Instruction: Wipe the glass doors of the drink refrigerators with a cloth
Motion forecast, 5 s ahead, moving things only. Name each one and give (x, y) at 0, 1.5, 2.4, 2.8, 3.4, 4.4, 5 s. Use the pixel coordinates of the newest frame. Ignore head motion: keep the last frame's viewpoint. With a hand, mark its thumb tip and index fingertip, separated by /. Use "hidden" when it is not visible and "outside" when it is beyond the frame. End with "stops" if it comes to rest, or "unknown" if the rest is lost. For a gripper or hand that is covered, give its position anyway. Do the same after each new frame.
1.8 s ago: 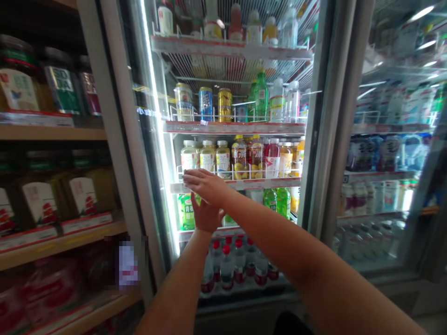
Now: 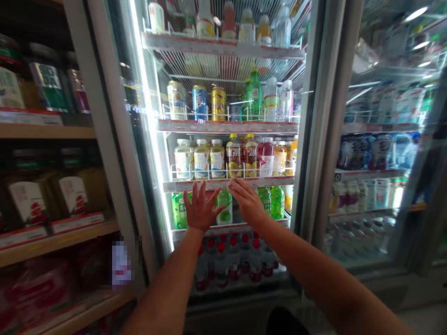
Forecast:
small beige cloth: (232, 184) (232, 183) (214, 154) (195, 160) hidden (220, 174) (237, 188)
right hand: (235, 200)/(225, 191) (236, 195)/(224, 186) (215, 169)/(204, 162) (195, 176)/(186, 168) (183, 192)/(171, 191) (224, 185)/(213, 178) (242, 200)/(230, 194)

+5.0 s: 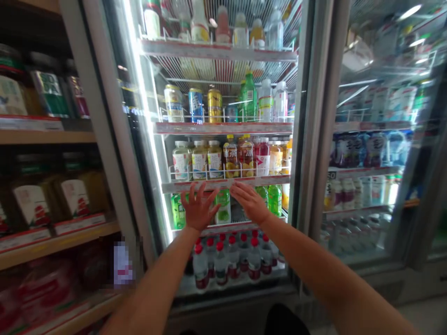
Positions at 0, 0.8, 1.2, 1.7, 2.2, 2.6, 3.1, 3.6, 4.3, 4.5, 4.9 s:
small beige cloth: (233, 188) (235, 179) (241, 179) (241, 176) (246, 154) (243, 154) (239, 159) (238, 167) (239, 192) (244, 167) (240, 161)
left hand: (220, 201)/(217, 188) (232, 179)/(226, 162) stops
right hand: (239, 199)/(227, 193) (243, 185)/(230, 176) (250, 184)/(237, 175) (248, 181)/(235, 174) (247, 168)/(236, 160) (245, 166)/(232, 157) (243, 169)/(230, 161) (242, 175)/(230, 167) (246, 197)/(233, 194) (249, 176)/(236, 171) (246, 170)/(233, 164)

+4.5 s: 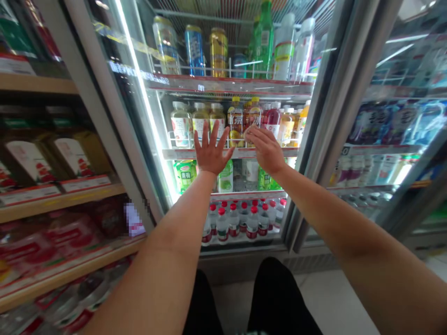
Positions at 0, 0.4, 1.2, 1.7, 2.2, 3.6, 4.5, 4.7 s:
small beige cloth: (249, 133) (245, 126) (239, 133) (237, 136) (243, 138) (245, 113) (238, 108) (221, 119)
right hand: (254, 144)/(240, 137) (251, 136)/(237, 129) (246, 139)/(231, 133) (245, 145)/(230, 138) (250, 148)/(236, 142) (247, 128)/(233, 115) (242, 117)/(231, 100) (228, 134)/(214, 114)

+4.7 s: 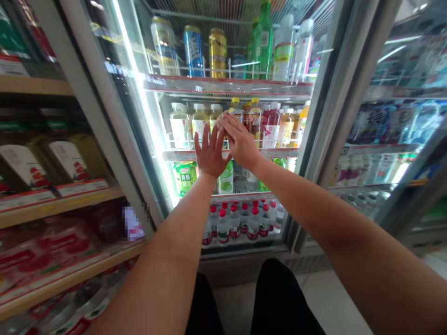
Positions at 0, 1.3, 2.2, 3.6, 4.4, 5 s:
small beige cloth: (223, 121) (232, 121) (227, 139) (220, 121) (212, 97) (238, 113)
left hand: (234, 149)/(223, 128) (231, 134)/(234, 117) (225, 155)/(235, 146) (216, 138)/(228, 132) (212, 116)/(223, 106) (230, 122)/(239, 112)
right hand: (229, 135)/(215, 116) (246, 141)/(242, 123) stops

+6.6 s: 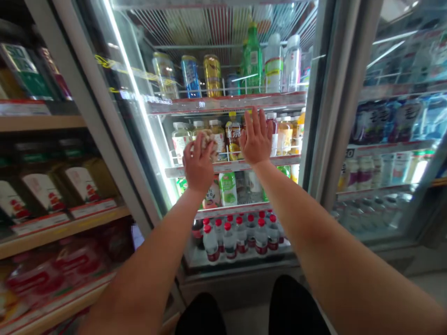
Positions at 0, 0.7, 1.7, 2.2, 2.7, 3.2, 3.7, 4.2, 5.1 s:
small beige cloth: (207, 143) (220, 138) (213, 144) (221, 153) (239, 168) (237, 167) (218, 159) (174, 155) (149, 149)
left hand: (210, 160)/(219, 147) (227, 159)/(229, 144) (225, 166)/(224, 150) (228, 172)/(229, 156) (237, 177)/(242, 165) (236, 175)/(242, 165) (215, 170)/(222, 163) (183, 172)/(188, 159) (169, 168)/(169, 154)

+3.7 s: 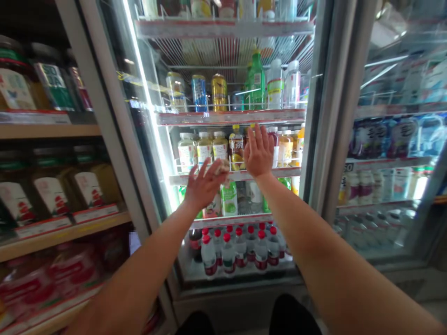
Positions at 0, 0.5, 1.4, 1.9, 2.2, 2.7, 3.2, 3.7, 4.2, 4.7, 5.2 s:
small beige cloth: (221, 168) (180, 163) (157, 158) (171, 156) (219, 180) (209, 165) (231, 163) (267, 154) (267, 170) (242, 184) (234, 185)
left hand: (218, 179)/(225, 172) (187, 180)/(192, 168) (174, 176)/(175, 162) (188, 174)/(191, 160) (212, 192)/(222, 187) (209, 180)/(218, 172) (237, 184)/(229, 164) (216, 183)/(214, 166) (212, 187)/(209, 171) (212, 188)/(209, 172) (228, 157)/(225, 138)
right hand: (248, 145)/(248, 128) (248, 146)/(248, 129) (248, 146)/(248, 128) (248, 146)/(247, 128) (248, 146)/(248, 128) (248, 146)/(248, 129) (237, 179)/(234, 161) (270, 166)/(261, 155) (261, 188)/(254, 174) (244, 197)/(232, 187) (246, 191)/(233, 181)

